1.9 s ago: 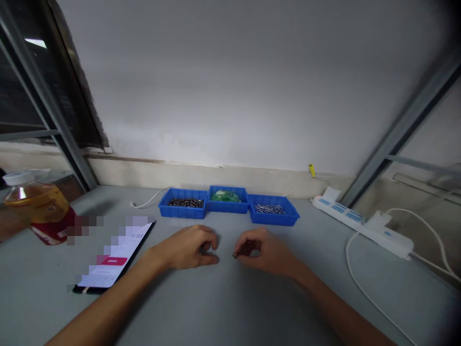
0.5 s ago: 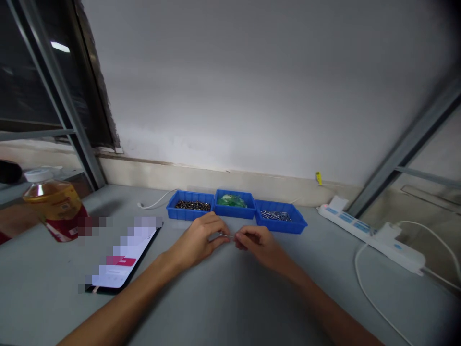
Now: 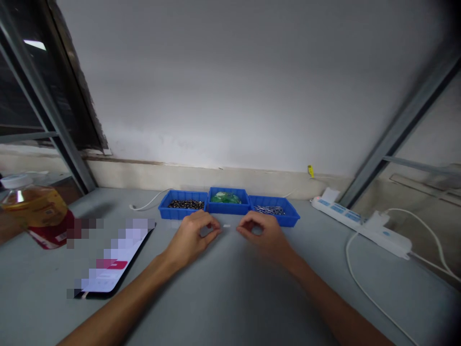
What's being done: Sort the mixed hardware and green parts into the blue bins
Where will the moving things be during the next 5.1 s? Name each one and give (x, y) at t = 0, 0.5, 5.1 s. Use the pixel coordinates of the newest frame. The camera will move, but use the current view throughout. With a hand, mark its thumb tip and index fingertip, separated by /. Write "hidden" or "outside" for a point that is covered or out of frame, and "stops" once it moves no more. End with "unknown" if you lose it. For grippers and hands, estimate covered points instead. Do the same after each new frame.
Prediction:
blue plastic bin: (184, 205) (184, 205) (199, 240)
blue plastic bin: (274, 210) (274, 210) (272, 250)
heap of dark metal nuts: (185, 204) (185, 204) (200, 244)
heap of silver screws: (270, 210) (270, 210) (271, 241)
single silver screw: (236, 227) (283, 196) hidden
left hand: (220, 227)/(218, 231) (209, 218)/(201, 225) (186, 258)/(194, 226)
right hand: (240, 226)/(241, 230) (281, 194)/(286, 197) (271, 271)/(266, 261)

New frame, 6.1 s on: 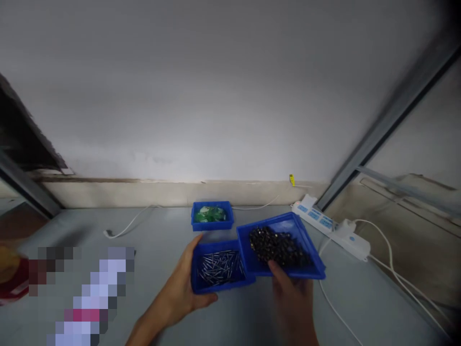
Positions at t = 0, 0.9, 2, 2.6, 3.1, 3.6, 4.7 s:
blue plastic bin: (281, 247) hidden (172, 228) (168, 227) stops
blue plastic bin: hidden (216, 268) (217, 267) (216, 297) (231, 274) (224, 277) (237, 258)
heap of dark metal nuts: (278, 248) (215, 269) (210, 272) (216, 301) (232, 276) (226, 277) (229, 262)

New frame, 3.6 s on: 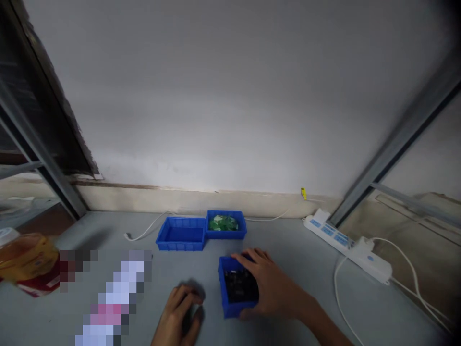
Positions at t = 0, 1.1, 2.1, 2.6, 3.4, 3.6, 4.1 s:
blue plastic bin: (238, 285) (252, 267) (243, 262) (248, 259) (250, 262) (251, 262) (258, 260)
heap of dark metal nuts: (241, 285) (244, 270) (231, 270) (226, 273) (227, 281) stops
left hand: (199, 308)/(203, 307) (228, 246)/(236, 242) (223, 249)/(232, 248) (230, 282)/(230, 247) (230, 311)/(231, 249) (230, 308)/(232, 251) (231, 308)/(234, 256)
right hand: (240, 312)/(232, 251) (259, 287)/(265, 236) (228, 287)/(249, 242) (234, 285)/(253, 240) (233, 291)/(254, 243) (234, 292)/(255, 242) (238, 291)/(261, 240)

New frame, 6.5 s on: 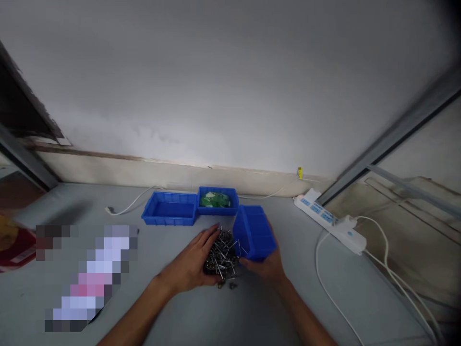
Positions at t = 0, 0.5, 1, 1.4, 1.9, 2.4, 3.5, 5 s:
blue plastic bin: (254, 233) (264, 228) (273, 224) (280, 221) (275, 216) (268, 218) (261, 215) (261, 215)
blue plastic bin: (218, 201) (218, 201) (218, 201) (218, 201) (218, 201) (218, 201) (217, 200) (225, 208)
bunch of green plastic packets: (215, 200) (215, 200) (215, 200) (215, 200) (215, 200) (215, 200) (214, 200) (222, 237)
left hand: (218, 281)/(223, 230) (218, 281)/(224, 229) (218, 280)/(225, 230) (218, 280)/(225, 232) (219, 256)/(226, 235) (215, 248)/(219, 233) stops

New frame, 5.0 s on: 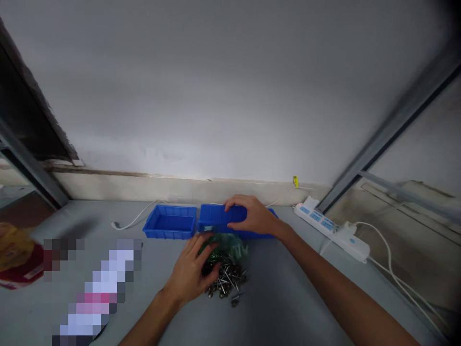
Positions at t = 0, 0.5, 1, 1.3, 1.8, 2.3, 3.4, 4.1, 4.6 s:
blue plastic bin: (223, 218) (216, 210) (217, 209) (218, 213) stops
left hand: (216, 262)/(221, 245) (224, 276)/(232, 257) (222, 271)/(228, 252) (201, 240)/(198, 226) (200, 240)/(200, 226) (201, 240)/(199, 226) (206, 254)/(216, 240) (215, 247)/(212, 252) (207, 243)/(212, 242)
right hand: (229, 225)/(225, 213) (225, 206)/(218, 198) (221, 197)/(217, 199) (219, 201)/(216, 202) (218, 199)/(216, 201) (224, 188)/(219, 197) (228, 253)/(222, 235) (226, 247)/(225, 246) (233, 251)/(225, 245)

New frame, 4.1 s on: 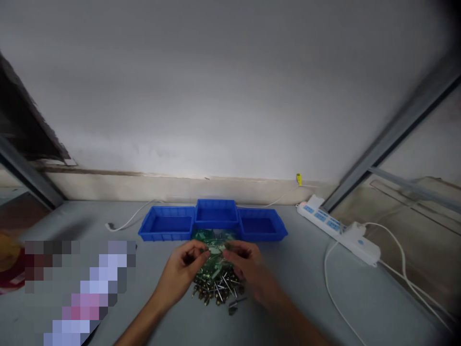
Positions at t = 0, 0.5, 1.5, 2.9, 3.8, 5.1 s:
small green packet: (215, 252) (214, 250) (214, 214) stops
small green packet: hidden hidden (216, 258) (239, 194) (223, 214) (223, 214)
left hand: (210, 251)/(208, 255) (201, 247)/(208, 244) (202, 266)/(213, 254) (206, 257)/(209, 255) (205, 257)/(210, 252) (202, 246)/(204, 244)
right hand: (222, 250)/(222, 249) (230, 255)/(221, 248) (220, 263)/(217, 247) (241, 220)/(239, 204) (225, 254)/(221, 252) (225, 253)/(221, 243)

